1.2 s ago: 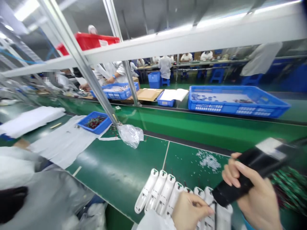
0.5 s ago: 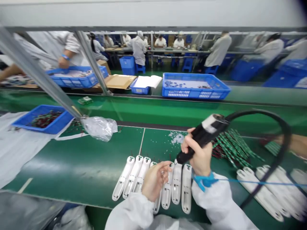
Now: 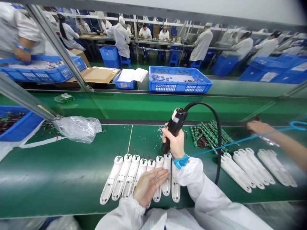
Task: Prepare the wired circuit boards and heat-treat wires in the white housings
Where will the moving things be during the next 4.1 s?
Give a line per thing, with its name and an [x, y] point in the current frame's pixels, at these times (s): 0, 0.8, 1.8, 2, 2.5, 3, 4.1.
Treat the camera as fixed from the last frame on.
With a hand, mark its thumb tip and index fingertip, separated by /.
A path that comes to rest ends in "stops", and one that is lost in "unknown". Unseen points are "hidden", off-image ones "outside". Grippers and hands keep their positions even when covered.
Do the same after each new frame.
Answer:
black corded electric screwdriver: [174, 128] [185, 129] [180, 131] [172, 130] [166, 130] [179, 129] [190, 131]
left hand: [159, 172]/[163, 169] [158, 166]/[162, 166] [157, 162]/[166, 166] [159, 170]/[163, 169] [158, 170]/[162, 169] [156, 168]/[159, 166] [159, 165]/[162, 168]
right hand: [163, 129]/[166, 126] [171, 131]/[173, 125] [165, 133]/[168, 127] [160, 131]/[164, 127] [155, 132]/[159, 130] [164, 133]/[166, 127] [176, 134]/[176, 126]

